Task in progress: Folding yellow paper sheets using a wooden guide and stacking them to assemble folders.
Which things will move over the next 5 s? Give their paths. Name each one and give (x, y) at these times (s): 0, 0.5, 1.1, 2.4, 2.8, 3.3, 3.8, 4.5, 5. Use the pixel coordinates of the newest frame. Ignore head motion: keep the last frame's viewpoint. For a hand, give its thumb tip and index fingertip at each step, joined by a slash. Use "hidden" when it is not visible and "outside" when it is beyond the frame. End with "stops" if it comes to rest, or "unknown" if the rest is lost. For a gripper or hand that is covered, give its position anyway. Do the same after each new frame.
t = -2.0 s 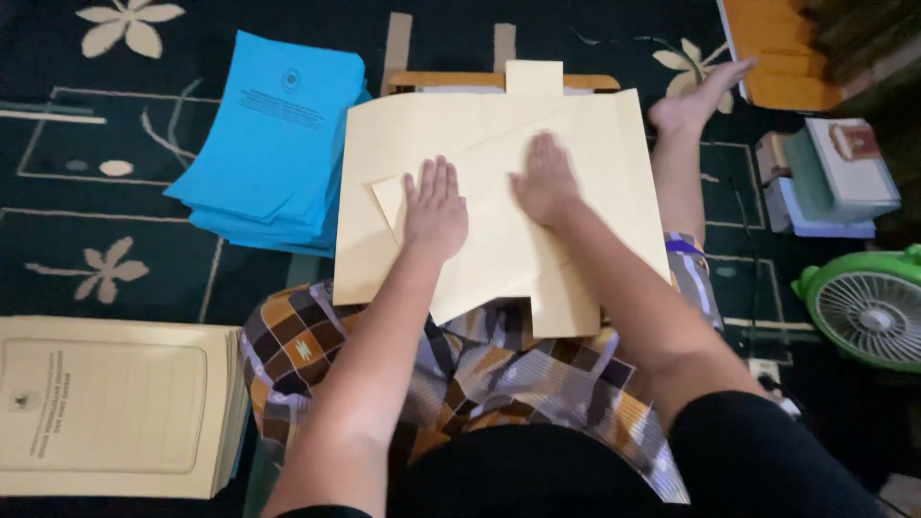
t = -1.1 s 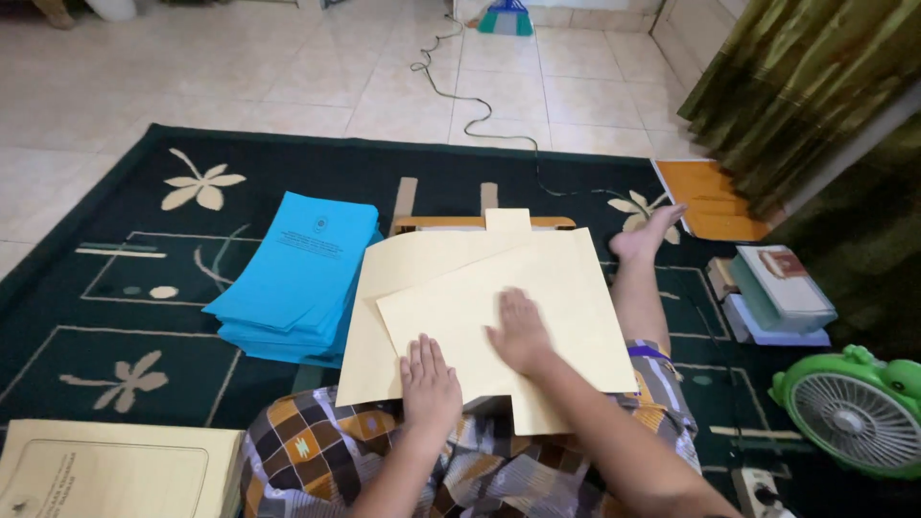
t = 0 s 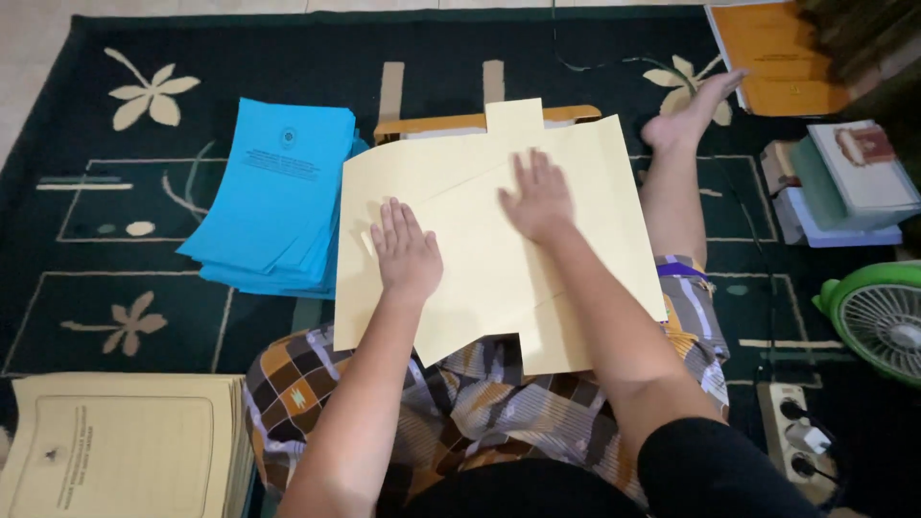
yellow paper folder: (489, 248) (504, 248) (489, 231) (77, 469) (87, 461) (120, 452) stops
yellow paper folder: (432, 167) (432, 167) (432, 167) (432, 167) (432, 167) (432, 167) (496, 226) stops
left hand: (429, 231)/(406, 207) (456, 343)/(463, 293) (385, 360)/(397, 344) (225, 497)/outside (236, 495)/(171, 517) (275, 413)/(254, 394) (527, 391)/(535, 330) (532, 353)/(535, 339) (524, 327)/(534, 305)
right hand: (496, 193)/(514, 161) (557, 249)/(590, 221) (545, 315)/(600, 269) (190, 405)/(167, 383) (211, 400)/(193, 374) (419, 322)/(405, 294) (558, 385)/(559, 326) (562, 360)/(567, 335) (534, 326)/(536, 288)

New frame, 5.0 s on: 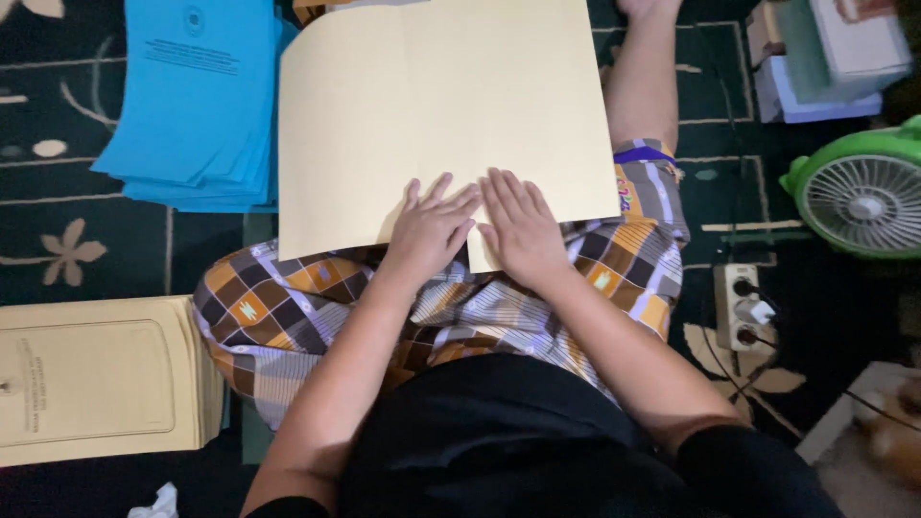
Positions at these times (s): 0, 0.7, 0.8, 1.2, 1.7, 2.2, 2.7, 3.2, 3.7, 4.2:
yellow paper folder: (446, 122) (447, 121) (446, 126) (444, 126) (441, 122) (444, 115) (444, 110) (396, 121) stops
left hand: (472, 228)/(483, 205) (478, 241)/(477, 204) (476, 241)/(477, 204) (476, 241)/(478, 206) (489, 247)/(488, 210) (489, 227)/(508, 202) (483, 211)/(503, 189) (461, 228)/(482, 201) (465, 236)/(508, 210) (468, 230)/(504, 205)
right hand: (482, 226)/(483, 186) (491, 202)/(508, 164) (469, 216)/(481, 173) (475, 208)/(489, 167) (602, 190)/(616, 174) (593, 193)/(610, 178) (613, 161)/(612, 151) (512, 205)/(522, 168) (500, 150)/(505, 113) (492, 140)/(503, 105)

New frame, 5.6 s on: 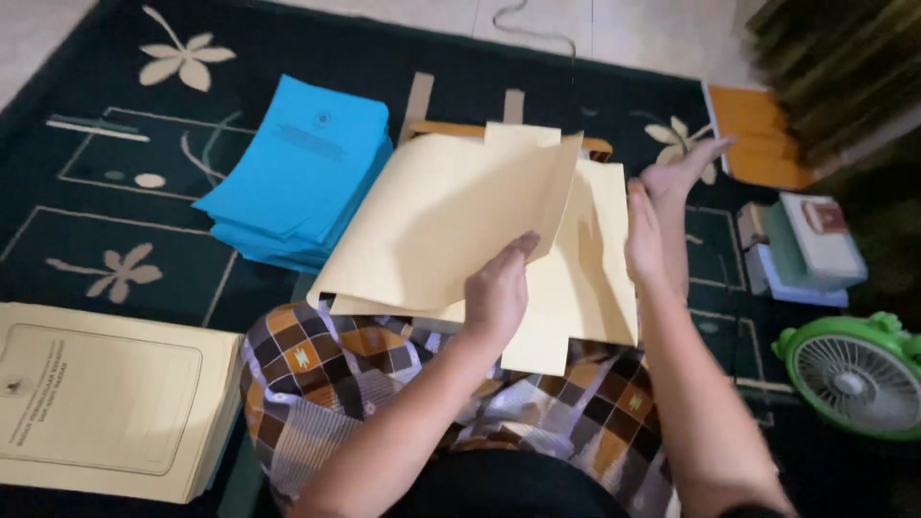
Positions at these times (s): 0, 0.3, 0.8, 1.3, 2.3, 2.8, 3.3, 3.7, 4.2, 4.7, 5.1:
yellow paper folder: (453, 223) (568, 289) (535, 272) (506, 249) (506, 250) (504, 248) (509, 242) (509, 249) (615, 236) (231, 216) (6, 400)
left hand: (531, 263)/(543, 246) (597, 430)/(620, 431) (430, 295)/(426, 282) (409, 212)/(388, 202) (466, 221)/(451, 197) (458, 218)/(451, 195) (450, 330)/(467, 290) (444, 318)/(453, 300) (421, 324)/(437, 309) (209, 427)/(218, 415) (100, 488)/(37, 516)
right hand: (628, 202)/(619, 191) (638, 278)/(640, 259) (632, 278)/(637, 263) (583, 245)/(598, 221) (543, 230)/(563, 208) (549, 213)/(564, 192) (500, 269)/(512, 239) (557, 254)/(575, 229) (578, 301)/(629, 268) (392, 274)/(385, 252) (161, 336)/(150, 324)

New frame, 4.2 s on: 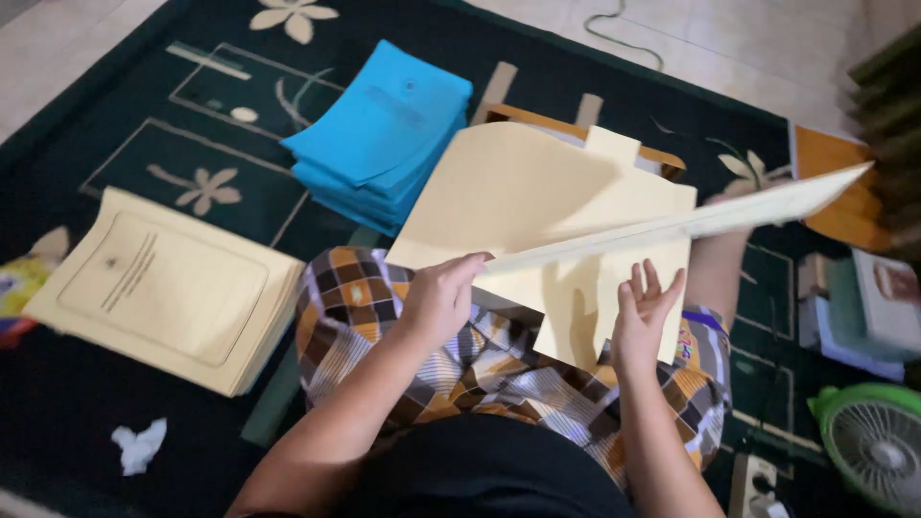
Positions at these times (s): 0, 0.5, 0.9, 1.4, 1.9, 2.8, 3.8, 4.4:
yellow paper folder: (676, 227) (316, 148) (87, 270) (139, 284) (144, 285) (191, 291) stops
yellow paper folder: (540, 216) (540, 216) (540, 216) (540, 216) (540, 216) (540, 216) (581, 213) (579, 213)
left hand: (476, 272)/(493, 263) (281, 316)/(289, 309) (170, 356)/(117, 367) (241, 357)/(154, 360) (251, 363)/(183, 353) (415, 288)/(420, 272) (582, 285)/(588, 264) (579, 279)/(588, 260)
right hand: (621, 291)/(678, 270) (454, 229)/(452, 208) (241, 242)/(234, 231) (266, 252)/(252, 235) (273, 259)/(259, 235) (540, 295)/(540, 267) (603, 299)/(621, 271) (574, 321)/(602, 287)

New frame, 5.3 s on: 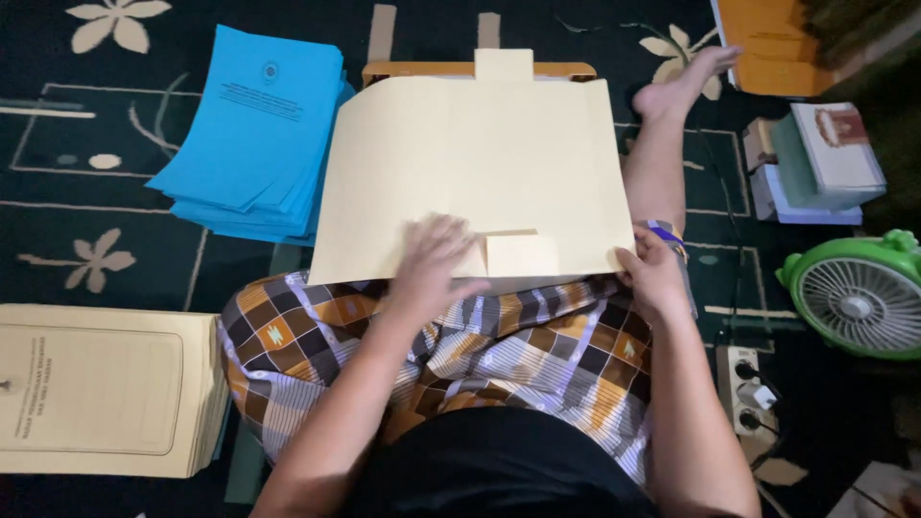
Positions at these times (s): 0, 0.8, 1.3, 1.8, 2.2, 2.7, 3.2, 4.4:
yellow paper folder: (475, 180) (396, 153) (410, 183) (393, 180) (390, 179) (390, 186) (398, 186) (392, 182)
left hand: (478, 280)/(472, 239) (240, 217)/(222, 197) (507, 262)/(500, 230) (528, 249)/(515, 207) (525, 252)/(512, 206) (521, 244)/(498, 200) stops
right hand: (618, 251)/(626, 227) (580, 249)/(586, 229) (544, 257)/(552, 227) (529, 236)/(527, 202) (519, 201)/(526, 170) (513, 166)/(523, 137) (508, 123)/(520, 96) (534, 218)/(542, 199)

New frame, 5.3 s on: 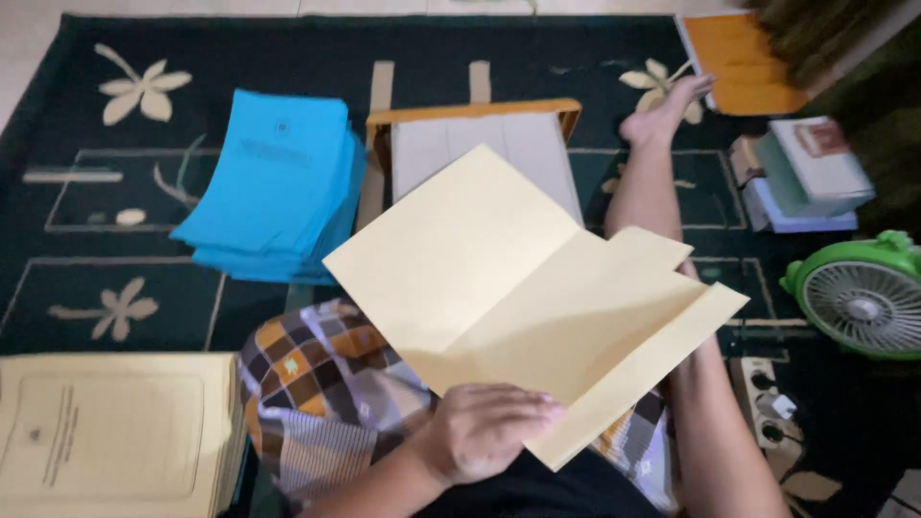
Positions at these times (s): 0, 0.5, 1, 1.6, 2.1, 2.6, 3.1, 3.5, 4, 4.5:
yellow paper folder: (518, 295) (515, 269) (487, 226) (480, 232) (489, 231) (488, 235) (490, 234) (484, 228) (488, 225) (484, 230)
left hand: (532, 421)/(546, 420) (389, 313)/(384, 296) (361, 254)/(361, 235) (387, 206)/(368, 197) (429, 221)/(421, 194) (418, 211)/(395, 187) (408, 205)/(386, 186) (465, 307)/(431, 263) (431, 300)/(427, 267) (432, 290)/(434, 271)
right hand: (644, 276)/(631, 273) (623, 261)/(622, 244) (607, 197)/(602, 191) (568, 220)/(581, 194) (459, 212)/(454, 184) (481, 187)/(504, 160) (472, 200)/(491, 170) (547, 227)/(580, 201) (525, 252)/(555, 225) (624, 240)/(653, 225)

